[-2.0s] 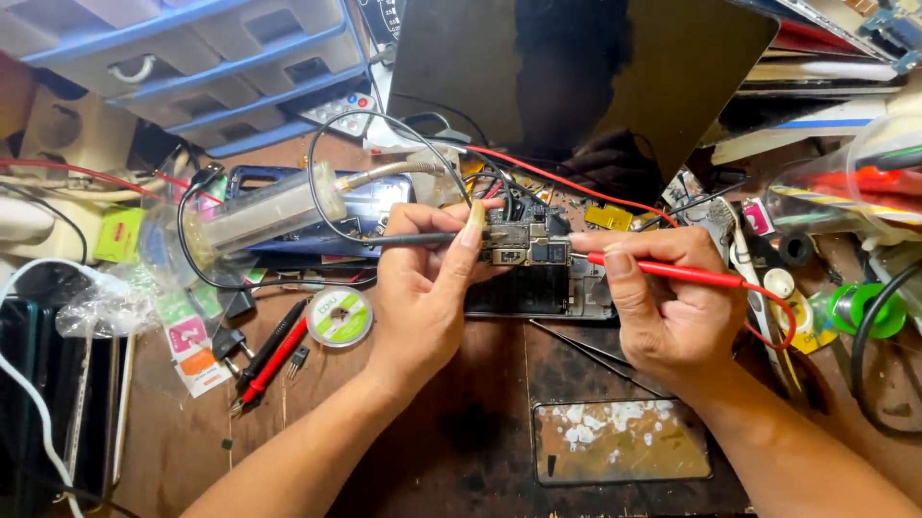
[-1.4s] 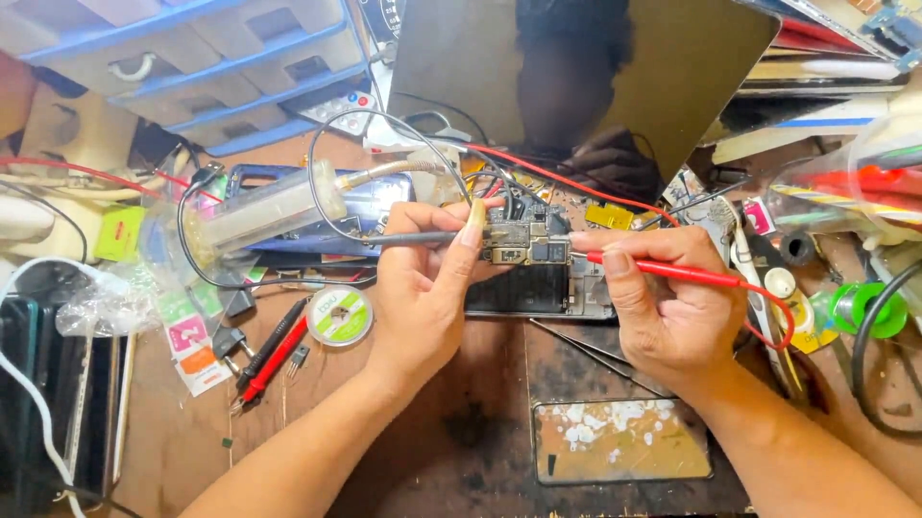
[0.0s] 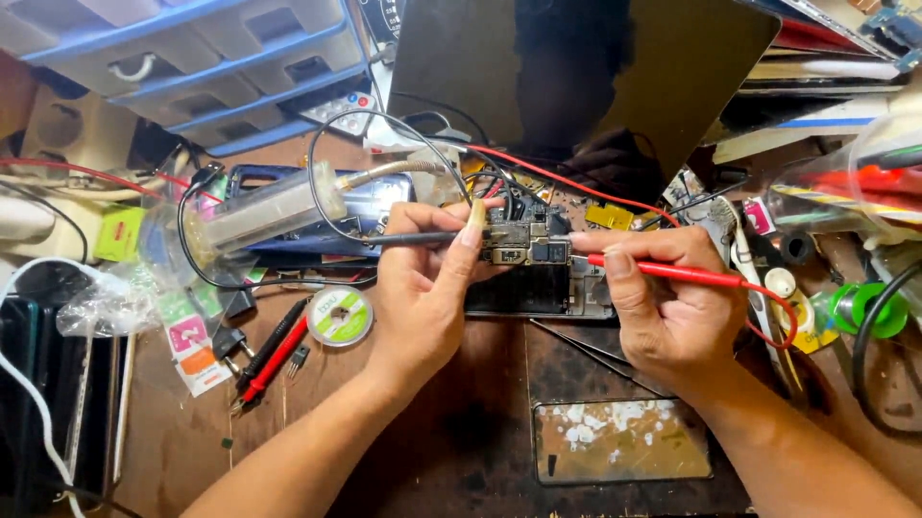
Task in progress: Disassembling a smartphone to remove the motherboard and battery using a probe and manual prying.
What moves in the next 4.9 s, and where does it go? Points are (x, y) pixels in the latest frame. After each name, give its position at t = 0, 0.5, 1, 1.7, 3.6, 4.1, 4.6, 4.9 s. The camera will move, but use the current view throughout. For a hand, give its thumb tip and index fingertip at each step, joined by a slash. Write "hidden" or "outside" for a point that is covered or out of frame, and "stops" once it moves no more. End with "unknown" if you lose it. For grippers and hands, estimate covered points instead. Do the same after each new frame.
red multimeter probe: (666, 270) (664, 269) (684, 254) (763, 200) (745, 231) stops
black multimeter probe: (418, 237) (418, 238) (420, 239) (426, 237) (411, 247) (406, 248) (412, 257) (379, 246)
phone motherboard: (526, 242) (526, 242) (529, 242) (530, 241) (520, 251) (518, 254) (536, 255) (590, 236)
left hand: (472, 230)/(458, 229) (473, 228)/(459, 228) (473, 232)/(456, 229) (475, 229)/(455, 227) (466, 237)/(452, 236) (466, 239)/(454, 234) (475, 247)/(460, 245) (447, 233)/(437, 225)
right hand: (615, 254)/(619, 253) (614, 256)/(617, 252) (646, 238)/(627, 234) (747, 204)/(707, 220) unknown

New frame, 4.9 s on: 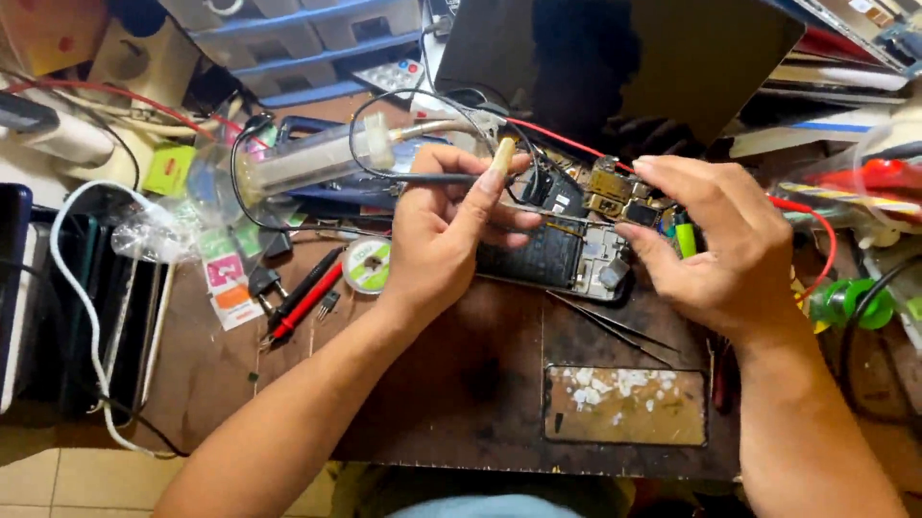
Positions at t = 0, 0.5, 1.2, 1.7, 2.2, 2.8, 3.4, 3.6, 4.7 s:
black multimeter probe: (439, 178) (425, 183) (410, 228) stops
phone motherboard: (622, 196) (577, 236) (612, 201) (617, 198) (636, 187) (651, 190) (624, 289) (618, 283) (618, 283)
opened phone frame with battery: (545, 255) (545, 255) (552, 254) (549, 249) (546, 243) (549, 233) (543, 213) (545, 213) (551, 220)
small gray camera module: (612, 273) (612, 273) (612, 273) (612, 273) (612, 273) (612, 273) (612, 273) (612, 273) (620, 228)
left hand: (498, 177)/(485, 173) (477, 167)/(465, 207) (548, 296)/(559, 232) (523, 281)/(543, 230) (514, 270)/(549, 231) (515, 261)/(549, 225) (503, 243)/(536, 206) (504, 243)/(540, 205) (512, 244)/(549, 214)
right hand: (621, 214)/(644, 170) (578, 261)/(586, 208) (615, 222)/(628, 174) (616, 220)/(633, 167) (636, 208)/(656, 157) (644, 215)/(668, 155) (641, 312)/(626, 271) (640, 310)/(635, 265) (620, 242)/(623, 210)

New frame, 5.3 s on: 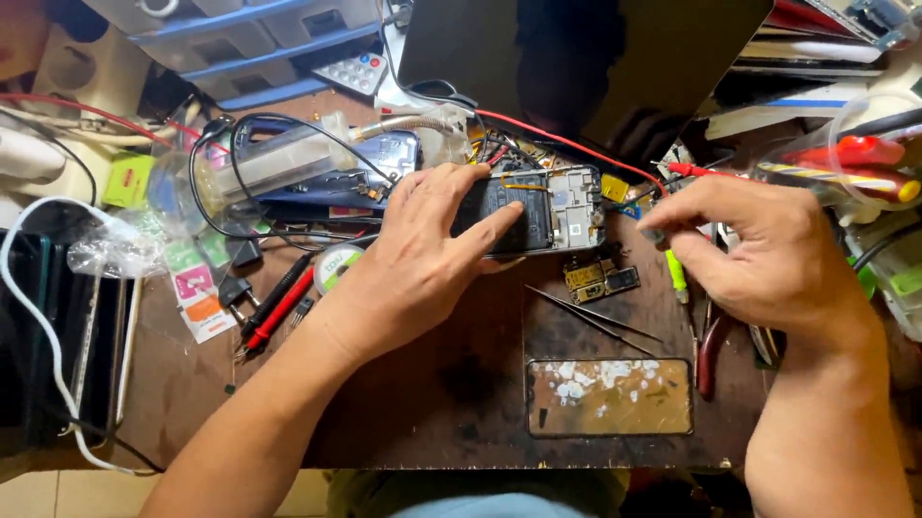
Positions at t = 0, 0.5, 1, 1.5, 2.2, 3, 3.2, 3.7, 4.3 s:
phone motherboard: (598, 279) (599, 279) (609, 295) (613, 236) (570, 200) (554, 180) (548, 178) (547, 180) (546, 185)
opened phone frame with battery: (521, 211) (525, 205) (529, 216) (544, 232) (542, 237) (554, 229) stops
small gray camera module: (653, 235) hidden hidden hidden hidden (634, 157) (654, 153) (616, 170) (574, 186)
left hand: (485, 246)/(511, 208) (485, 246)/(512, 205) (481, 245)/(517, 215) (485, 250)/(537, 228) (515, 292)/(526, 226) (552, 182)/(562, 170) (542, 168)/(552, 157) (542, 198)/(549, 141) (545, 221)/(555, 144)
right hand: (677, 230)/(650, 226) (612, 296)/(621, 238) (636, 294)/(654, 295) (633, 239)/(665, 239) (601, 200)/(626, 199) (637, 171)/(637, 167) (650, 186)/(675, 158) (594, 205)/(617, 179) (576, 218)/(588, 186)

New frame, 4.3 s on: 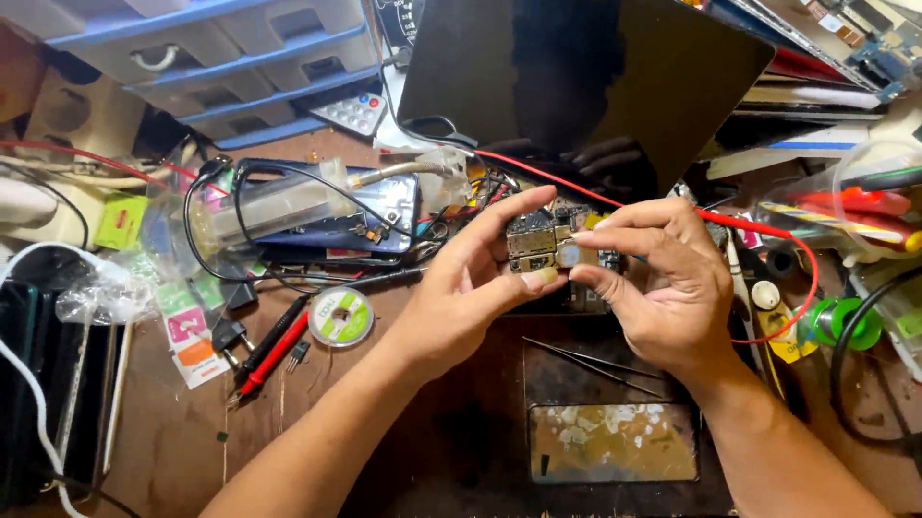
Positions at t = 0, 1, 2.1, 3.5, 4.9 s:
phone motherboard: (545, 239) (541, 242) (561, 255) (583, 260) (633, 219)
small gray camera module: (573, 255) (570, 254) (589, 269) hidden hidden
left hand: (544, 274)/(553, 193) (543, 267)/(549, 195) (566, 293)/(578, 210) (543, 272)/(569, 251) (530, 325)/(557, 238)
right hand: (575, 267)/(586, 236) (572, 266)/(588, 230) (603, 257)/(616, 287) (582, 287)/(589, 264) (635, 239)/(659, 231)

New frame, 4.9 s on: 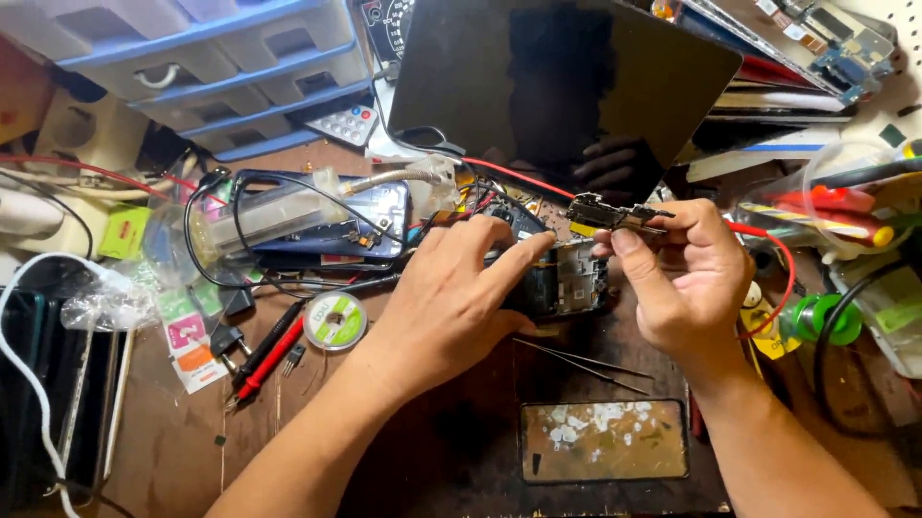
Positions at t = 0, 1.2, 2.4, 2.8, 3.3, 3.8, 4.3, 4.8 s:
phone motherboard: (615, 216) (677, 220) (607, 212) (605, 213) (609, 204) (637, 201) (614, 236) (594, 251)
opened phone frame with battery: (536, 281) (507, 228) (560, 279) (557, 276) (547, 269) (549, 274) (554, 291) (559, 292)
left hand: (521, 321)/(544, 235) (530, 269)/(500, 239) (555, 283)/(564, 251) (555, 282)/(561, 248) (553, 274)/(553, 243) (551, 284)/(551, 253) (563, 307)/(560, 278) (564, 310)/(564, 273)
right hand: (618, 235)/(640, 227) (672, 240)/(688, 222) (638, 217)/(647, 182) (641, 215)/(654, 196) (652, 220)/(640, 187) (677, 212)/(680, 200) (633, 222)/(665, 194) (610, 225)/(620, 213)

